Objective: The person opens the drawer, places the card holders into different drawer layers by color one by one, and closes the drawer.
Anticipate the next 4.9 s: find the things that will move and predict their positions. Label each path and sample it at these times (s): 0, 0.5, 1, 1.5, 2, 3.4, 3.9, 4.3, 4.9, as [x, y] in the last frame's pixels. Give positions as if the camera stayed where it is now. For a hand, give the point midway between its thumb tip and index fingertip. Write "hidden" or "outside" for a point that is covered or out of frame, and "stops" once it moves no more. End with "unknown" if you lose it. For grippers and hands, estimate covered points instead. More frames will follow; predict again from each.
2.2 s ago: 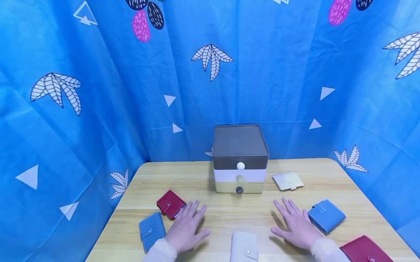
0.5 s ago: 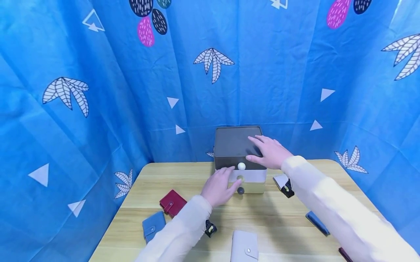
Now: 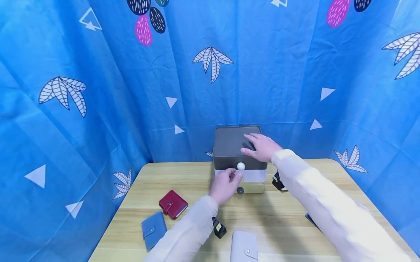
dark gray drawer with white knob: [241, 163] [241, 163] [240, 162] [240, 162] [241, 163] [242, 167] [242, 169] [243, 171] [243, 174]
left hand: [237, 172] [238, 172] [241, 168] [241, 167] [241, 168] [242, 175] [242, 180] [243, 185] [245, 191]

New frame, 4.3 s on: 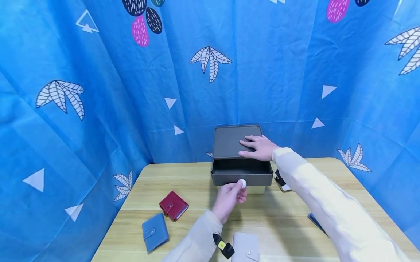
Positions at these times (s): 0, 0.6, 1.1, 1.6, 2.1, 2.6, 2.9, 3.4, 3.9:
left hand: [242, 187] [244, 193] [245, 197] [246, 201] [247, 202] [247, 207] [246, 211] [242, 224] [245, 248]

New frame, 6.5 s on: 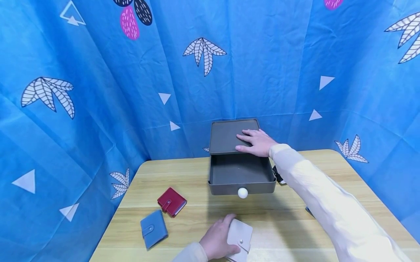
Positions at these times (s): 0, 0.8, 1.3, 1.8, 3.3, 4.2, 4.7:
white snap card holder: [238, 240] [238, 241] [240, 242] [238, 241] [241, 233] [232, 207] [229, 189]
left hand: [235, 233] [236, 233] [237, 238] [235, 236] [236, 227] [225, 199] [221, 181]

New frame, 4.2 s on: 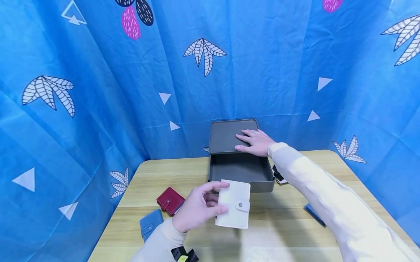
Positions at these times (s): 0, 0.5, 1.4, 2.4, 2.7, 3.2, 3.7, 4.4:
white snap card holder: [233, 205] [230, 187] [231, 167] [236, 169] [240, 170] [246, 171] [250, 172] [255, 172]
left hand: [226, 198] [222, 180] [223, 160] [231, 163] [236, 164] [241, 165] [245, 168] [249, 170]

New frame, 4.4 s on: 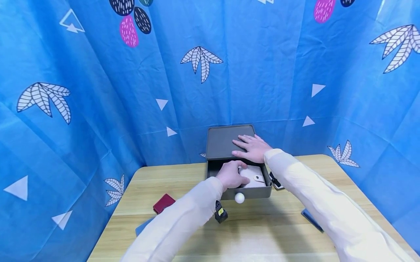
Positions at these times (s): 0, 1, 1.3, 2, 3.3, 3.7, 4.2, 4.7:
left hand: [247, 174] [247, 176] [247, 176] [227, 160] [221, 148] unknown

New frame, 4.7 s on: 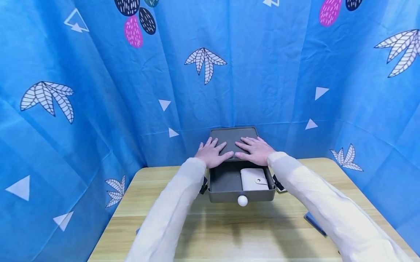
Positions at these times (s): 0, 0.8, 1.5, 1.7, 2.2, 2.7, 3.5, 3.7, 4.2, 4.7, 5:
white snap card holder: [281, 190] [281, 190] [281, 190] [281, 190] [281, 190] [281, 190] [281, 190] [281, 190] [281, 190] [282, 180] [281, 181]

